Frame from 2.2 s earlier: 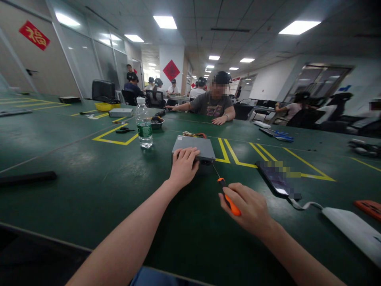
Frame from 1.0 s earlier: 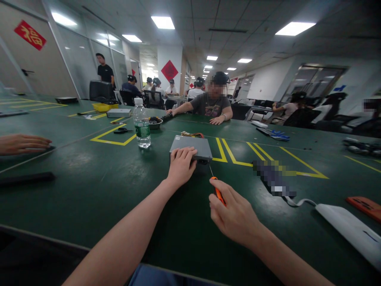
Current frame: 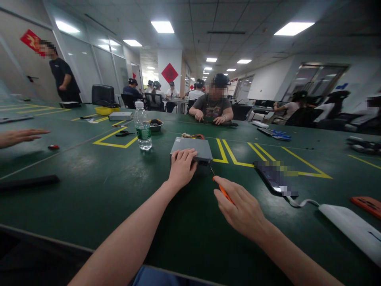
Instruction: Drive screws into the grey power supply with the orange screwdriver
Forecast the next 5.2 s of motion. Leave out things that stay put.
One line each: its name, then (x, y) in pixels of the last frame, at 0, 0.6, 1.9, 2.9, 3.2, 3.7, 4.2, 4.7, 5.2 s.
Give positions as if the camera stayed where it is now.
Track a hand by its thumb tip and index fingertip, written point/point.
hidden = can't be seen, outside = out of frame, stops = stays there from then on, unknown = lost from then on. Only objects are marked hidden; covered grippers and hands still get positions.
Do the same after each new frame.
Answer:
orange and black screwdriver: (220, 186) (222, 184) (222, 183) (221, 182) (223, 181) (220, 182) (222, 181) (220, 181) (213, 183)

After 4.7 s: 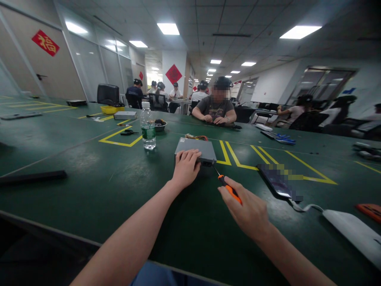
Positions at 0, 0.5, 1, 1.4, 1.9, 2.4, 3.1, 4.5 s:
orange and black screwdriver: (225, 183) (217, 184) (218, 181) (212, 184) (204, 187) stops
right hand: (228, 192)/(222, 189) (221, 195)/(217, 192) (221, 192)/(216, 189) (215, 195)/(208, 194) (208, 201)/(199, 198) (205, 210)/(194, 201) (202, 212)/(194, 203) (201, 214)/(200, 206)

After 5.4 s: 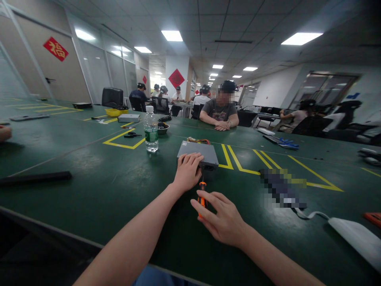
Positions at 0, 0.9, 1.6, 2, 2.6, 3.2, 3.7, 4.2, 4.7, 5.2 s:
orange and black screwdriver: (202, 191) (203, 192) (204, 192) (205, 193) (208, 192) (203, 193) (208, 192) (213, 192) (220, 187) (211, 191)
right hand: (202, 216)/(195, 203) (199, 218)/(201, 207) (200, 218)/(201, 206) (200, 217)/(201, 205) (202, 213)/(203, 204) (199, 218)/(201, 207) (203, 211)/(202, 203) (214, 199)/(215, 203) (220, 192)/(222, 193) (213, 199)/(208, 195)

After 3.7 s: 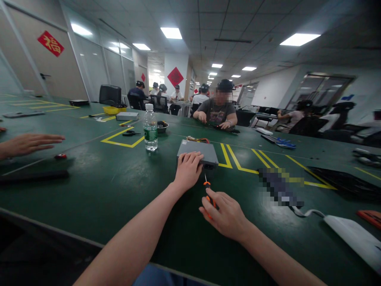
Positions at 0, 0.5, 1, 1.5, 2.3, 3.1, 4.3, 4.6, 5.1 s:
orange and black screwdriver: (208, 191) (213, 190) (221, 186) (211, 190) (232, 190) (225, 191) stops
right hand: (203, 209)/(203, 202) (214, 198)/(215, 201) (220, 190)/(222, 191) (213, 197)/(209, 194) (233, 196)/(231, 194) (226, 198)/(222, 196) (227, 201)/(224, 195) (230, 200)/(225, 193) (229, 199)/(227, 194)

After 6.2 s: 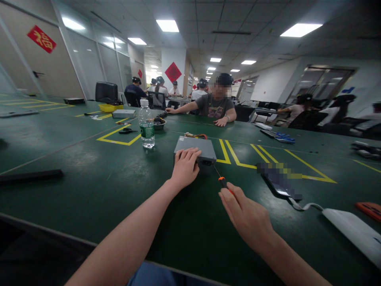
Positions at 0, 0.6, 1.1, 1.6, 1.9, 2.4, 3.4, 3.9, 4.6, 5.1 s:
orange and black screwdriver: (224, 185) (228, 186) (226, 184) (227, 184) (223, 183) (224, 185) (226, 185) (219, 184) (210, 186) (211, 182)
right hand: (228, 197)/(223, 191) (226, 193)/(229, 185) (225, 192)/(226, 182) (228, 193)/(226, 183) (226, 195)/(221, 185) (225, 195)/(220, 185) (226, 193)/(222, 183) (223, 196)/(217, 189) (212, 200)/(204, 194) (211, 196)/(209, 189)

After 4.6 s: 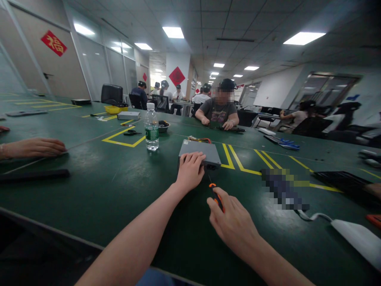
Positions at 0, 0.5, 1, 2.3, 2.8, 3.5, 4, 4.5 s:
right hand: (217, 205)/(210, 199) (216, 202)/(215, 194) (218, 200)/(215, 195) (221, 203)/(211, 194) (223, 204)/(211, 192) (217, 198)/(213, 196) (207, 198)/(212, 196) (208, 199)/(214, 195)

